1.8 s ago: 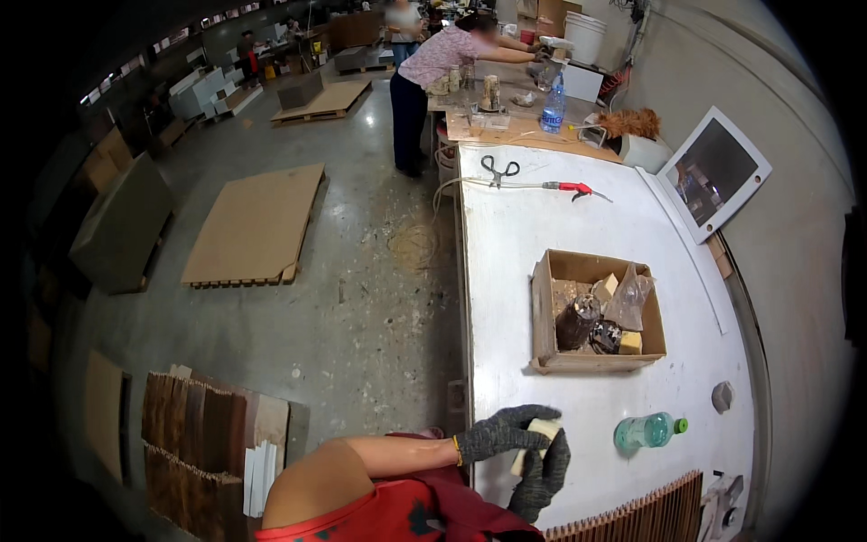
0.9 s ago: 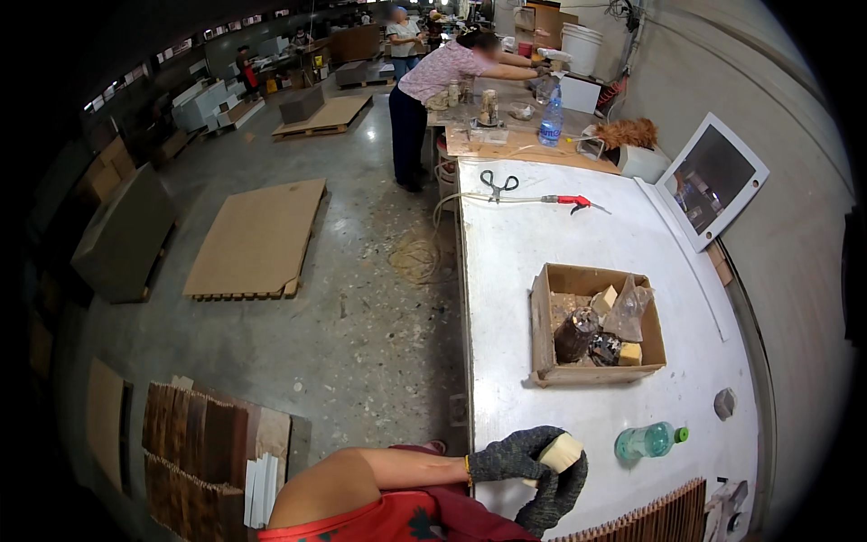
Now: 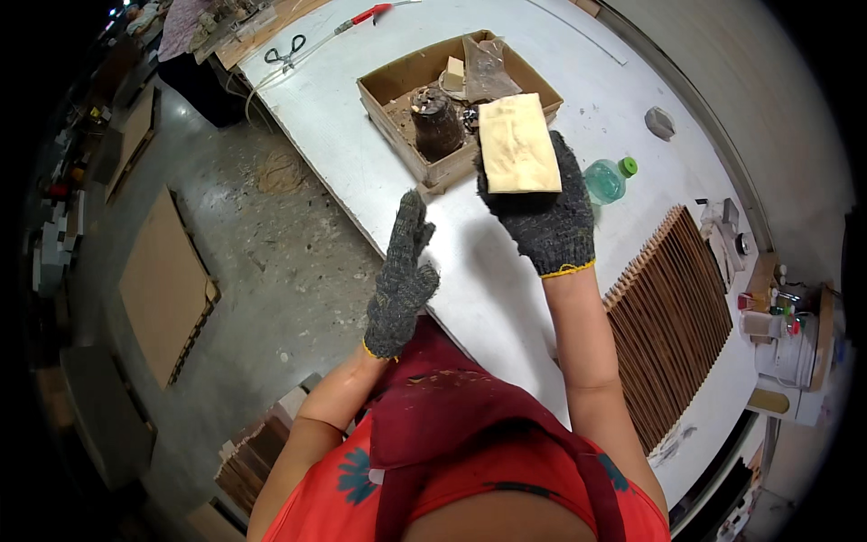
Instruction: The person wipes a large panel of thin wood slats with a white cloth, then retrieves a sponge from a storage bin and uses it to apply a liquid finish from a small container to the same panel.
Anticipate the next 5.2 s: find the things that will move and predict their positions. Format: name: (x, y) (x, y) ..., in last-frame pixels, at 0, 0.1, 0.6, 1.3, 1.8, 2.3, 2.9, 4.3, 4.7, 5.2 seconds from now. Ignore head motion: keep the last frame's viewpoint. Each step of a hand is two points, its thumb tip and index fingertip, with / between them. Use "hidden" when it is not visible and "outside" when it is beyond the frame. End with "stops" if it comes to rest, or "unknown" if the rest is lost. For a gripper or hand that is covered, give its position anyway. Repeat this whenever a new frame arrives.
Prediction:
pale yellow sponge: (519, 144) (525, 145) (501, 181) (423, 15) (413, 169) (439, 251) (464, 246) (537, 256) (543, 252) (518, 247)
left hand: (447, 262)/(419, 198) (479, 269)/(446, 177) (503, 244)/(466, 167) (316, 196)/(381, 113) (384, 227)/(413, 195) (407, 248)/(430, 227) (420, 254)/(455, 244) (404, 241)/(464, 239) (407, 247)/(450, 244) (466, 271)/(445, 226)
right hand: (498, 174)/(498, 147) (492, 171)/(500, 135) (517, 179)/(510, 149) (404, 79)/(407, 4) (418, 196)/(422, 144) (431, 278)/(436, 239) (459, 262)/(472, 227) (553, 253)/(540, 239) (564, 248)/(545, 233) (538, 246)/(530, 229)

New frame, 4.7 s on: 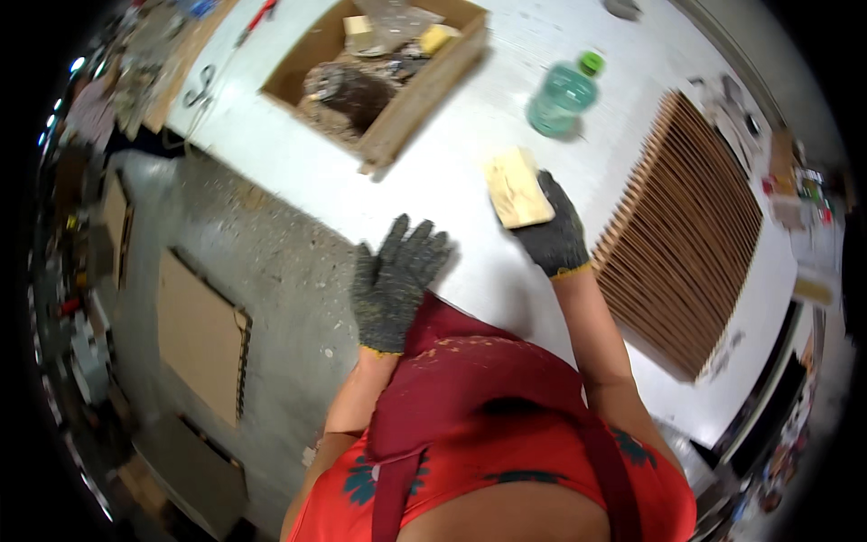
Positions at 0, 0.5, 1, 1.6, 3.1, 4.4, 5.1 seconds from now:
pale yellow sponge: (518, 188) (486, 194) (448, 212) (406, 206) (421, 229) (329, 188) (342, 188)
brown-stained plastic cup: (348, 92) (348, 92) (348, 92) (348, 92) (348, 92) (474, 70) (473, 99)
left hand: (361, 246)/(408, 220) (431, 247)/(398, 202) (467, 246)/(417, 197) (426, 245)/(429, 210) (423, 249)/(387, 213) (327, 192)/(320, 170) (356, 201)/(336, 176)
right hand: (540, 177)/(514, 165) (506, 187)/(494, 167) (467, 208)/(459, 180) (437, 267)/(442, 206) (439, 259)/(426, 230) (484, 64)/(522, 18) (418, 61)/(420, 57)

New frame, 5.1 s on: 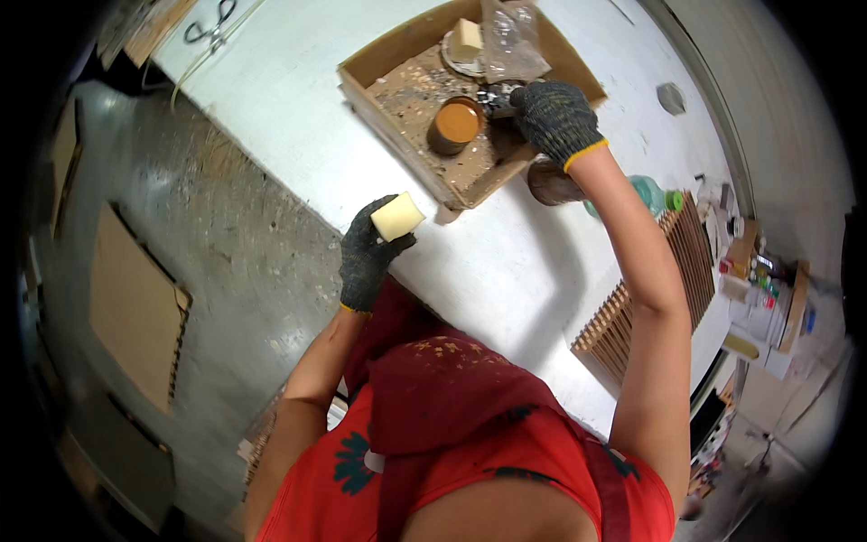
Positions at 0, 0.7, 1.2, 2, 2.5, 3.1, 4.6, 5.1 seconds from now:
pale yellow sponge: (397, 217) (384, 202) (382, 203) (461, 282) (440, 250) (423, 205) (422, 149) (418, 158)
thin metal blade: hidden hidden (522, 215) (496, 229) (538, 162) (463, 124) (505, 115) (464, 151)
left hand: (412, 237)/(391, 200) (399, 220)/(378, 190) (393, 219)/(372, 193) (458, 296)/(459, 256) (445, 266)/(434, 223) (443, 231)/(407, 188) (442, 175)/(400, 141) (447, 183)/(403, 148)
right hand: (522, 111)/(520, 104) (501, 108)/(501, 100) (540, 212)/(542, 199) (509, 250)/(473, 230) (530, 186)/(516, 180) (488, 119)/(492, 115) (527, 168)/(526, 145) (495, 194)/(485, 175)

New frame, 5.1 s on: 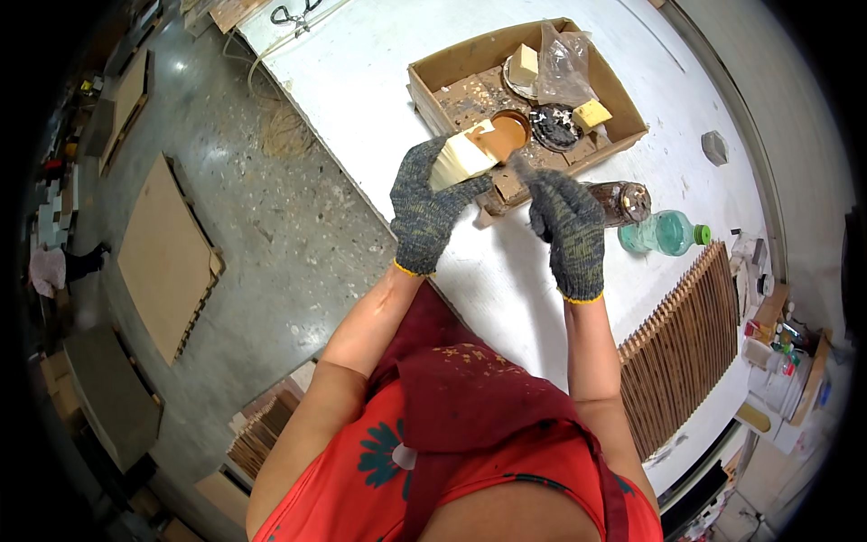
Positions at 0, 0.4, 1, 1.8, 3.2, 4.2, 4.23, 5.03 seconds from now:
pale yellow sponge: (465, 154) (461, 157) (456, 160) (481, 131) (455, 143) (485, 122) (487, 122) (492, 135)
thin metal blade: (507, 153) (539, 142) (518, 133) (533, 118) (514, 138) (524, 117) (519, 123) (574, 113)
left hand: (488, 181)/(453, 144) (481, 183)/(446, 146) (474, 186)/(440, 147) (500, 159)/(462, 117) (469, 169)/(437, 136) (510, 152)/(465, 116) (511, 152)/(466, 116) (488, 155)/(482, 123)
right hand: (531, 196)/(523, 179) (550, 161)/(551, 152) (527, 133)/(538, 132) (573, 155)/(560, 145) (532, 136)/(536, 132) (568, 150)/(563, 139) (563, 154)/(558, 144) (604, 153)/(592, 145)

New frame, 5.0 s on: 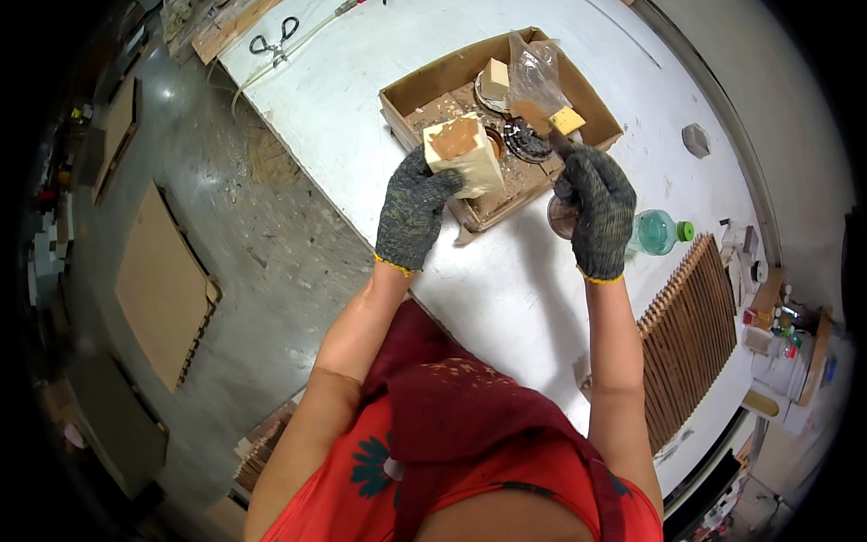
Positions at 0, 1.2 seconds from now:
pale yellow sponge: (462, 154) (428, 169)
thin metal blade: (540, 125) (492, 150)
left hand: (458, 175)/(452, 143) (442, 197)/(414, 163)
right hand: (573, 162)/(562, 154) (503, 143)/(513, 144)

